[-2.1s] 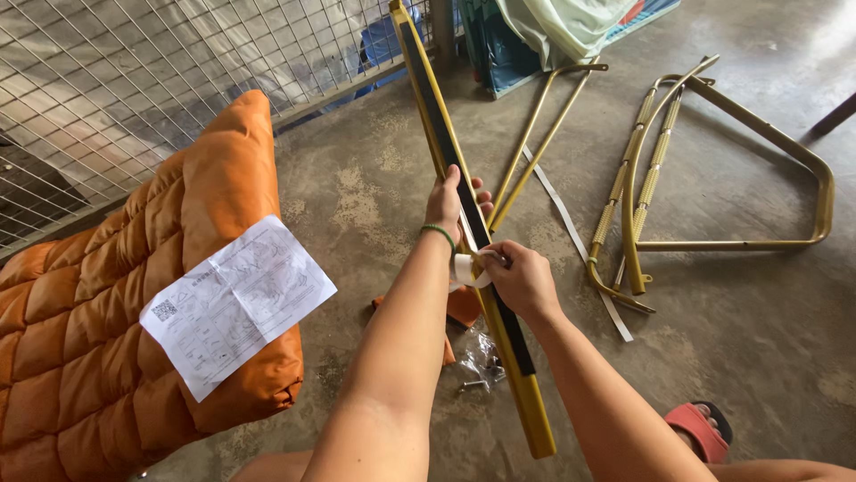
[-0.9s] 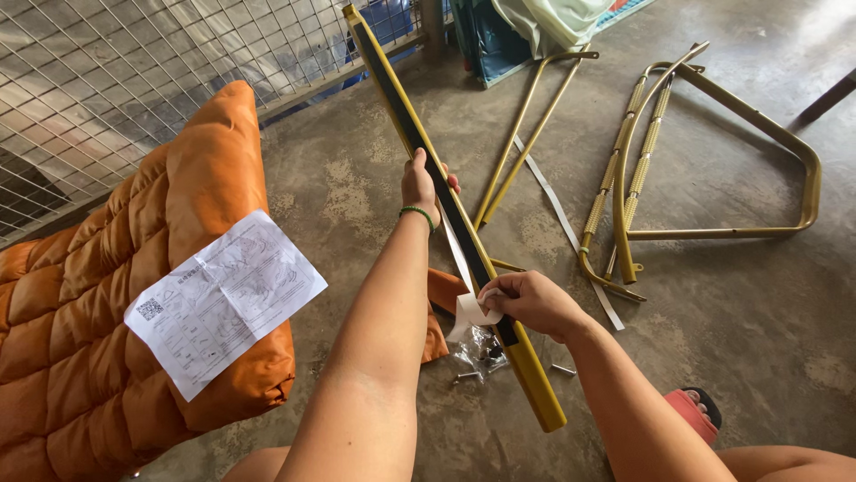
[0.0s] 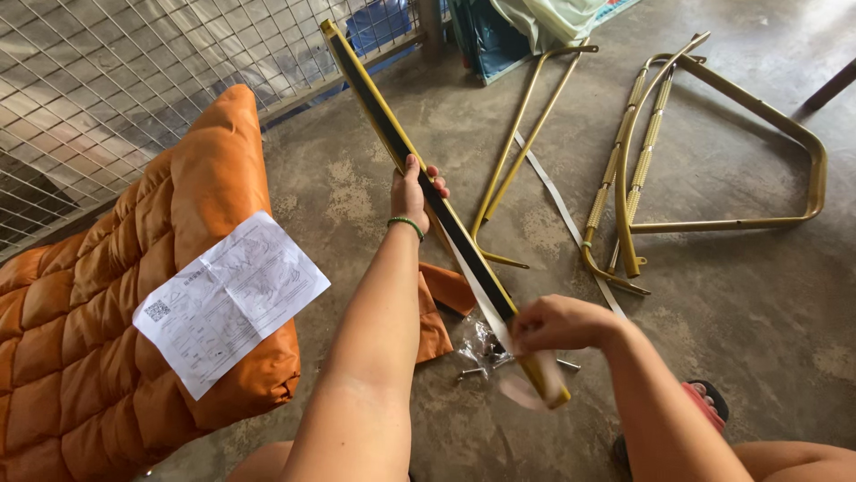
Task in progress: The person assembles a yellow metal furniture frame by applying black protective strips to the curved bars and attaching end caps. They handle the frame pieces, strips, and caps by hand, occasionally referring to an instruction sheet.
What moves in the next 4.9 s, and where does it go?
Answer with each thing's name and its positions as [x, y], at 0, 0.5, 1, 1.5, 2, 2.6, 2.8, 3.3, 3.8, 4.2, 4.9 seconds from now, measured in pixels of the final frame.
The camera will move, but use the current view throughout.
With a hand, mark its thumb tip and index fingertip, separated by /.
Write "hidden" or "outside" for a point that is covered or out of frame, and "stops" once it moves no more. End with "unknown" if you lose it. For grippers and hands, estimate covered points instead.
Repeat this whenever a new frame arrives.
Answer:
yellow metal rocker side frame: [441, 214] [448, 214] [446, 205] [456, 203] [462, 210] [448, 208] [452, 204] [447, 203] [444, 195] [454, 188] [455, 188]
black protective strip: [428, 187] [429, 174] [428, 176] [439, 157] [441, 160] [423, 161] [430, 154] [422, 149] [427, 150] [443, 150] [445, 150]
curled white backing paper: [511, 351] [495, 364] [495, 364] [495, 364] [495, 364] [495, 364] [495, 364] [485, 314] [524, 309] [482, 238] [482, 238]
left hand: [409, 154]/[418, 163] [417, 148]/[426, 156] [425, 171]/[429, 173] [438, 146]/[440, 151] [442, 149]/[443, 156] [441, 191]/[449, 192] [443, 184]/[453, 185] [445, 169]/[443, 179] [448, 174]/[445, 180] [459, 172]/[455, 176] [462, 171]/[457, 172]
right hand: [520, 350]/[511, 341] [473, 260]/[463, 234] [469, 244]/[471, 219] [476, 264]/[473, 253] [501, 295]/[505, 292] [478, 271]/[486, 240] [491, 265]/[500, 256] [497, 299]/[506, 298] [527, 306]/[530, 306] [533, 297]/[537, 269] [477, 286]/[468, 259]

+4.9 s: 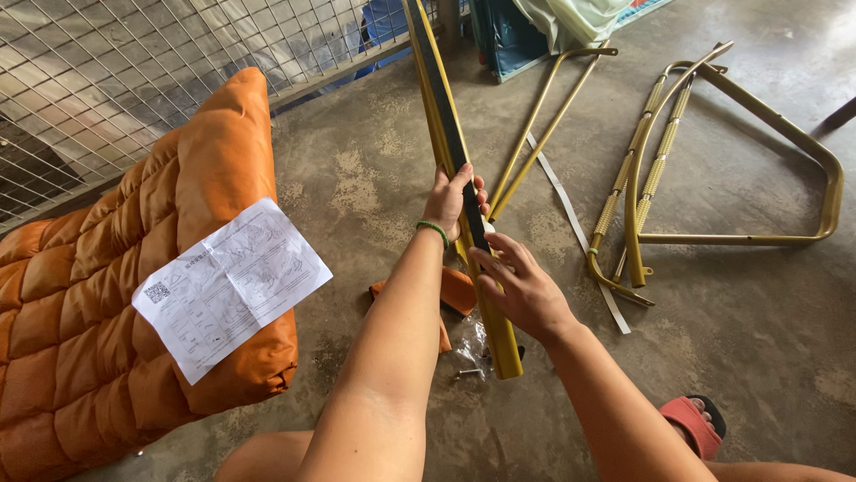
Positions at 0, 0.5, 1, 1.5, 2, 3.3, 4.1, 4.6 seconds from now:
yellow metal rocker side frame: [461, 181] [461, 184] [463, 184] [463, 185] [462, 187] [441, 179] [451, 176] [459, 176]
black protective strip: [455, 141] [451, 140] [454, 144] [456, 143] [455, 144] [427, 139] [442, 134] [451, 134]
curled white backing paper: [488, 232] [488, 232] [488, 232] [488, 232] [488, 232] [493, 273] [508, 331] [508, 331]
left hand: [470, 164]/[465, 165] [441, 162]/[475, 180] [442, 161]/[475, 179] [443, 161]/[466, 172] [442, 161]/[465, 172] [441, 159]/[440, 165] [456, 158]/[454, 165] [461, 157]/[461, 163]
right hand: [479, 281]/[472, 253] [487, 250]/[486, 242] [481, 269]/[480, 259] [484, 280]/[479, 269] [483, 285]/[477, 270] [501, 278]/[496, 275] [497, 266]/[489, 254] [492, 254]/[490, 246]

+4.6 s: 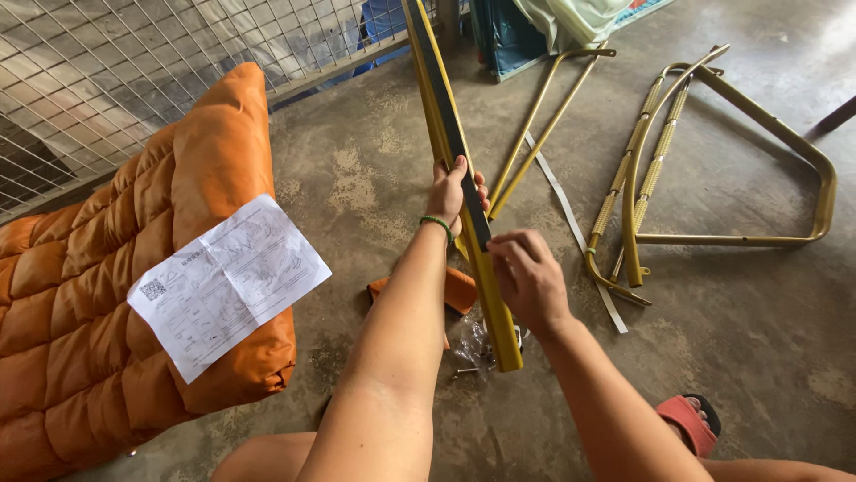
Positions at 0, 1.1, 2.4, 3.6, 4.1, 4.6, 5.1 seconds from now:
yellow metal rocker side frame: [460, 174] [461, 178] [452, 175] [460, 180] [493, 162] [516, 165] [589, 172]
black protective strip: [453, 131] [455, 136] [444, 137] [463, 152] [490, 169] [507, 175] [582, 177]
left hand: [462, 155]/[462, 161] [463, 159]/[464, 162] [455, 173]/[457, 179] [440, 204]/[456, 213] [463, 263]/[451, 254] [458, 291]/[450, 282] [456, 282]/[443, 265]
right hand: [495, 252]/[493, 244] [493, 278]/[485, 267] [462, 232]/[518, 175] [455, 235]/[437, 201] [484, 187]/[472, 154] [532, 138]/[518, 138] [580, 169]/[567, 171]

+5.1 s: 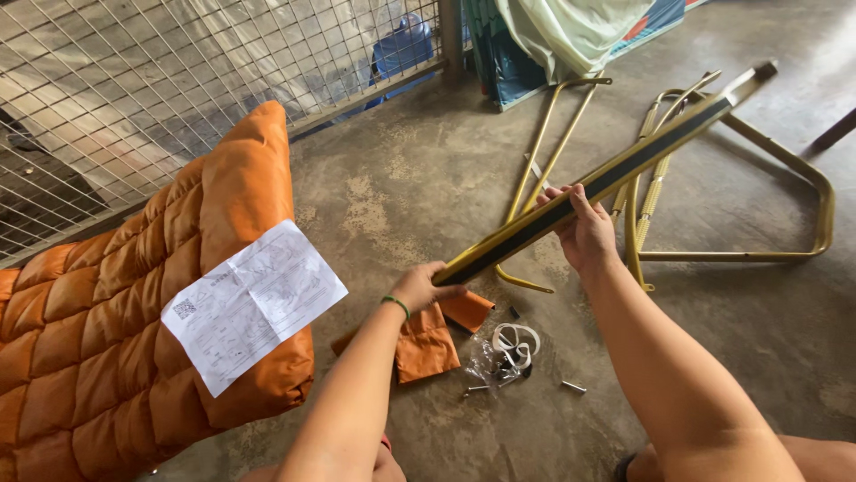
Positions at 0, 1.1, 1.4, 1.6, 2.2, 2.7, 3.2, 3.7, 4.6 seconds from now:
yellow metal rocker side frame: [588, 191] [568, 251] [570, 252] [581, 243] [567, 233] [559, 242] [551, 251] [548, 258] [520, 285]
black protective strip: [582, 195] [572, 259] [562, 259] [567, 246] [549, 231] [537, 247] [527, 260] [516, 269] [503, 307]
left hand: [466, 294]/[454, 278] [463, 282]/[467, 285] [499, 250]/[509, 255] [486, 234]/[495, 235] [472, 218]/[488, 221] [468, 228]/[479, 228] [450, 238]/[466, 241] [427, 255]/[448, 262] [434, 292]/[442, 293]
right hand: [580, 189]/[568, 191] [605, 252]/[587, 247] [585, 253]/[575, 248] [588, 240]/[561, 239] [688, 237]/[654, 233] [743, 271]/[711, 259] [727, 279]/[685, 261] [711, 274]/[662, 258] [683, 303]/[632, 292]

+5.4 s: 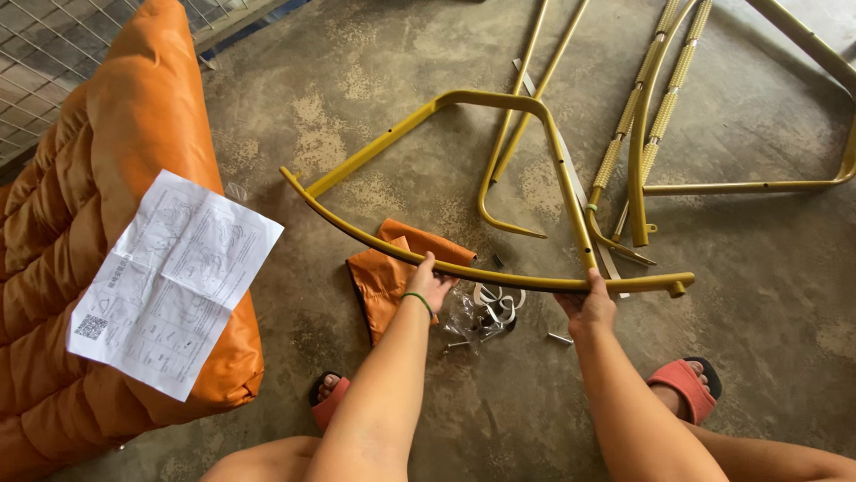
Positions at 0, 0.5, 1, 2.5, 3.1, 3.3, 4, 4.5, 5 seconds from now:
yellow metal rocker side frame: [461, 248] [406, 198] [403, 164] [395, 154] stops
yellow metal rocker side frame: [729, 87] [729, 87] [729, 87] [729, 87] [724, 107] [724, 114] [631, 135] [546, 119] [385, 174]
black protective strip with white backing: [571, 174] [571, 174] [571, 174] [538, 180] [569, 166] [566, 175] [555, 225] stops
left hand: [430, 253]/[436, 262] [461, 226]/[465, 235] [445, 231]/[439, 219] [547, 251]/[535, 240] [561, 227]/[583, 230] [543, 245]/[564, 248] [550, 193]/[536, 198] [487, 229]/[483, 226] [444, 248]/[441, 249]
right hand: [594, 273]/[585, 277] [521, 238]/[511, 241] [549, 203]/[546, 202] [534, 290]/[526, 285] [623, 219]/[661, 207] [613, 221]/[629, 213] [525, 246]/[531, 242] [483, 301]/[483, 283] [493, 288]/[486, 278]

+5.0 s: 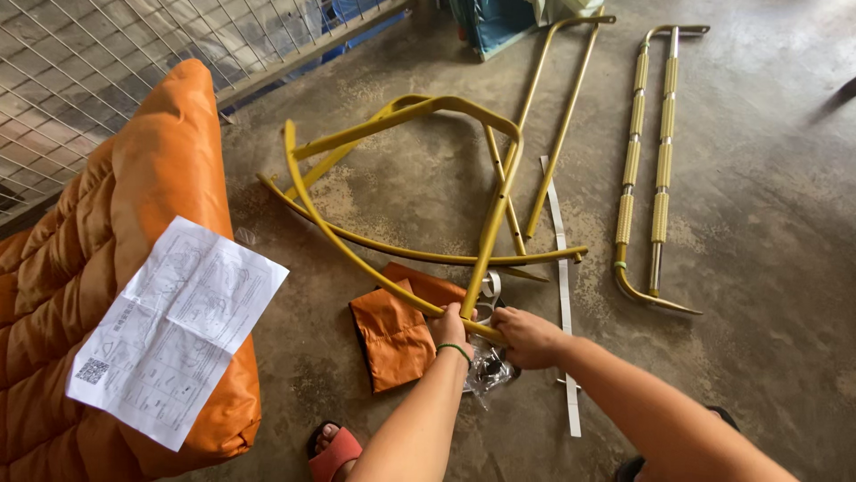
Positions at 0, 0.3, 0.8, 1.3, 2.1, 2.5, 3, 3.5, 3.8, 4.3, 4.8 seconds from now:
yellow metal rocker side frame: [395, 228] [394, 226] [443, 209] [454, 202] [527, 199] [569, 215] [657, 332] [637, 376] [625, 317] [608, 308] [569, 313]
black protective strip with white backing: [564, 288] [564, 288] [564, 288] [564, 288] [605, 267] [598, 278] [639, 384] [640, 379] [591, 319] [673, 244] [625, 244]
left hand: [456, 304]/[452, 304] [467, 295]/[472, 298] [419, 275]/[410, 242] [447, 285]/[448, 273] [508, 237]/[494, 215] [543, 237]/[524, 206] [599, 346]/[576, 298] [575, 365]/[555, 315] [586, 306]/[610, 244] [665, 247]/[686, 230] [616, 256]/[630, 232]
right hand: [509, 352]/[501, 340] [541, 314]/[524, 299] [607, 294]/[596, 286] [595, 309]/[637, 285] [585, 312]/[617, 286] [626, 272]/[611, 247] [713, 316]/[691, 286] [676, 300]/[696, 290] [658, 261]/[677, 260] [746, 268]/[735, 251] [627, 316]/[640, 270]

